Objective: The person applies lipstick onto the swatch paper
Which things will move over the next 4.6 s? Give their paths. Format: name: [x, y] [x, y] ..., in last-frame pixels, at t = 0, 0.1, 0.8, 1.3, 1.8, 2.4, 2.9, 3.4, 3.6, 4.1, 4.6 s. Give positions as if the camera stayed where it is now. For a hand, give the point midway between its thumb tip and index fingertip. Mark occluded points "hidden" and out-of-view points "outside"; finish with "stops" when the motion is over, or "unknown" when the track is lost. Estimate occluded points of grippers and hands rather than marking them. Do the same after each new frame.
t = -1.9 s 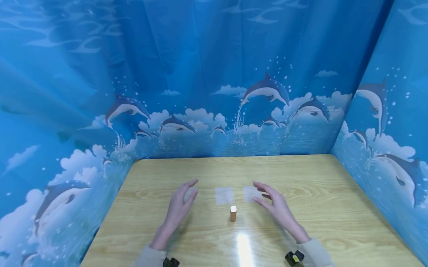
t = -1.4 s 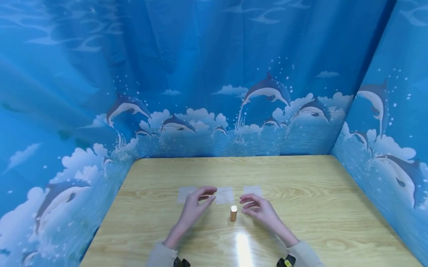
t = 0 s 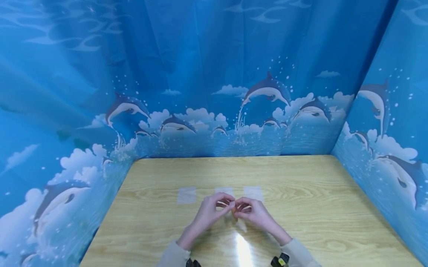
red lipstick in gold tube: [234, 211] [235, 211] [237, 206] [240, 202] [242, 199] [241, 203] [241, 203] [241, 201] [241, 201] [247, 195] [247, 195]
gold lipstick cap: [233, 205] [233, 205] [232, 201] [232, 199] [231, 198] [229, 203] [229, 203] [229, 201] [228, 201] [217, 195] [217, 197]
left hand: [235, 204] [234, 203] [232, 200] [229, 198] [226, 200] [232, 204] [233, 203] [232, 203] [232, 202] [220, 196] [221, 197]
right hand: [233, 210] [233, 209] [236, 205] [236, 202] [237, 199] [234, 203] [236, 204] [235, 203] [235, 202] [245, 196] [245, 196]

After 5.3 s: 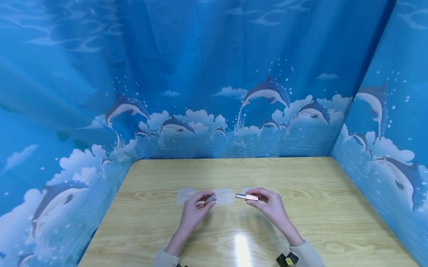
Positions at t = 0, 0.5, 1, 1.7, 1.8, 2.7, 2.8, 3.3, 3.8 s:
gold lipstick cap: [211, 199] [194, 197] [175, 194] [165, 198] [166, 199] [165, 202] stops
left hand: [214, 198] [196, 196] [175, 194] [167, 198] [167, 199] [166, 201] [165, 199] [170, 191] [184, 190]

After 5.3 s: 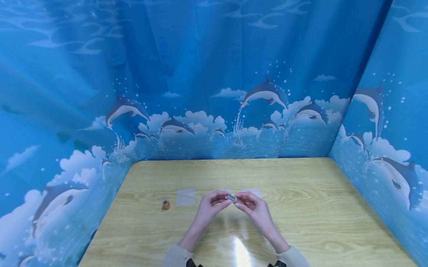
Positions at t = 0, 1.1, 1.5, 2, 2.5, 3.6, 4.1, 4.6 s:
left hand: [230, 198] [239, 197] [238, 197] [237, 196] [237, 194] [238, 192] [237, 193] [236, 189]

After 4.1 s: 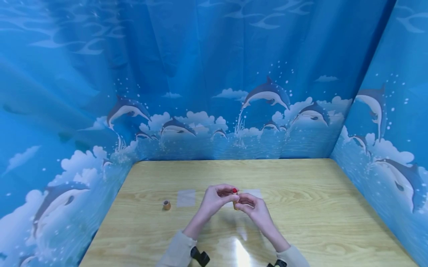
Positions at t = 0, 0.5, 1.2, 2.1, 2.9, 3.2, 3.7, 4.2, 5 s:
red lipstick in gold tube: [236, 198] [240, 194] [253, 189] [266, 188] [263, 186] [261, 184] [260, 185] [256, 187] [251, 189]
left hand: [238, 194] [237, 190] [236, 188] [250, 210] [252, 215] [252, 215] unknown
right hand: [234, 202] [239, 199] [253, 193] [266, 187] [263, 184] [260, 182] [259, 179] [253, 182] [246, 187]

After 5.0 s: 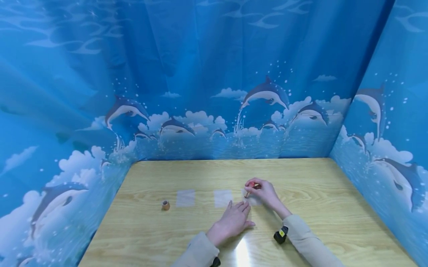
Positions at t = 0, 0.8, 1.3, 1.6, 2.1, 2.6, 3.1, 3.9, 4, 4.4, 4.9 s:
red lipstick in gold tube: [250, 189] [249, 189] [251, 189] [253, 189] [255, 189] [257, 189] [259, 188] [264, 187] [264, 187] [266, 189] [268, 189]
right hand: [245, 187] [244, 188] [247, 188] [248, 188] [250, 187] [252, 186] [255, 186] [261, 182] [261, 183] [264, 184] [266, 183]

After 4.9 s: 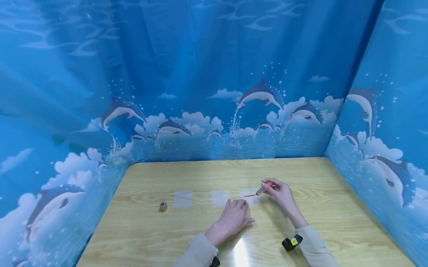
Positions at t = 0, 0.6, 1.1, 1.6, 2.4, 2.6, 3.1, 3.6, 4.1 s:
red lipstick in gold tube: [264, 188] [262, 187] [257, 186] [253, 187] [244, 185] [240, 185] [232, 184] [225, 187] [220, 189]
right hand: [263, 182] [260, 182] [256, 181] [252, 181] [241, 180] [238, 179] [229, 180] [221, 183] [214, 187]

